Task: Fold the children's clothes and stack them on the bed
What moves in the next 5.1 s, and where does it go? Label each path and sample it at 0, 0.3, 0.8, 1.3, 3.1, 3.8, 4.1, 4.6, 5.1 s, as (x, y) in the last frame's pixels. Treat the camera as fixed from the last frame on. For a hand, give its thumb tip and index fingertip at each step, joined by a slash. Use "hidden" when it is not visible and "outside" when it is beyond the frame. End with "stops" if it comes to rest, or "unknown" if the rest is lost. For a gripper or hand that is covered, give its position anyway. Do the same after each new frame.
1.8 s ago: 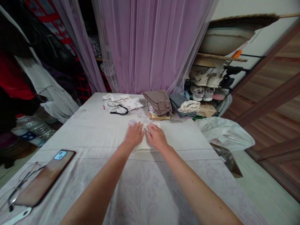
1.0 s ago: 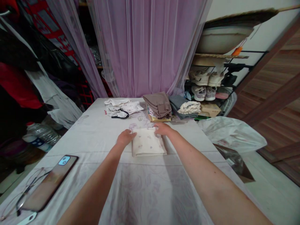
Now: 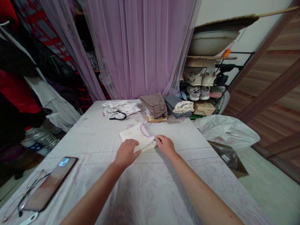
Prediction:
cream shirt with purple collar: (138, 136) (138, 137) (139, 139) (138, 140) (174, 137) (180, 133) stops
left hand: (136, 149)/(137, 145) (138, 148)/(138, 146) (138, 141)/(138, 138) (141, 143)/(137, 132) (166, 140)/(166, 130) (162, 138)/(159, 133) (139, 136)/(139, 133) (130, 138)/(133, 137) (130, 138)/(133, 138)
right hand: (157, 138)/(155, 139) (153, 138)/(153, 139) (152, 141)/(151, 133) (141, 149)/(141, 139) (184, 135)/(187, 128) (193, 131)/(195, 125) (179, 132)/(179, 126) (169, 138)/(170, 132) (171, 139)/(169, 133)

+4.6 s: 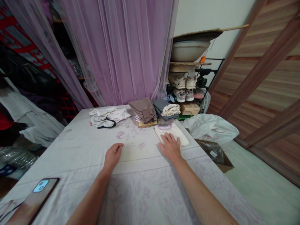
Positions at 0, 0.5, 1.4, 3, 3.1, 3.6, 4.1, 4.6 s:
cream shirt with purple collar: (172, 135) (171, 135) (171, 135) (171, 135) (171, 135) (170, 136) (170, 136) (122, 121)
pink-trimmed patterned garment: (120, 114) (120, 114) (120, 114) (107, 111) (107, 122) (119, 146) stops
white garment with navy trim: (102, 118) (102, 118) (100, 117) (87, 124) (78, 135) (86, 157) (89, 161) (89, 161)
left hand: (120, 147)/(123, 145) (120, 147)/(124, 146) (112, 128)/(110, 121) (88, 111)/(90, 114) (90, 119)/(88, 125) (112, 140)/(110, 135) (115, 142)/(112, 137) (115, 141)/(112, 136)
right hand: (161, 142)/(161, 135) (162, 143)/(160, 137) (145, 145)/(143, 143) (145, 144)/(142, 145) (145, 144)/(142, 144) (179, 135)/(183, 132) (177, 134)/(178, 135) (134, 116)/(132, 111)

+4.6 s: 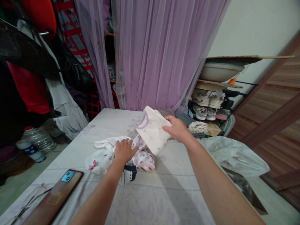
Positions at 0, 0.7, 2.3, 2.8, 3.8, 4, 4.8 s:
cream shirt with purple collar: (154, 129) (144, 126) hidden (148, 127) stops
pink-trimmed patterned garment: (143, 156) (143, 156) (152, 137) (150, 155) (152, 160) (160, 155) (170, 163)
white garment with navy trim: (107, 160) (107, 160) (107, 160) (114, 162) (122, 140) stops
left hand: (136, 147)/(133, 141) (135, 147)/(132, 141) (141, 113)/(142, 115) (120, 169)/(116, 146) (140, 151)/(141, 150) (143, 161)/(145, 150) (185, 152)/(180, 145)
right hand: (164, 127)/(162, 121) (144, 138)/(139, 130) (167, 165)/(163, 160) (164, 167)/(166, 155) (169, 155)/(165, 151) (185, 142)/(180, 137) (190, 137)/(184, 134)

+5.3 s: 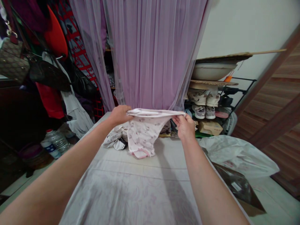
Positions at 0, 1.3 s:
pink-trimmed patterned garment: (144, 130) (152, 159)
left hand: (132, 116)/(132, 114) (123, 147)/(123, 138)
right hand: (177, 112)/(179, 112) (149, 182)/(148, 173)

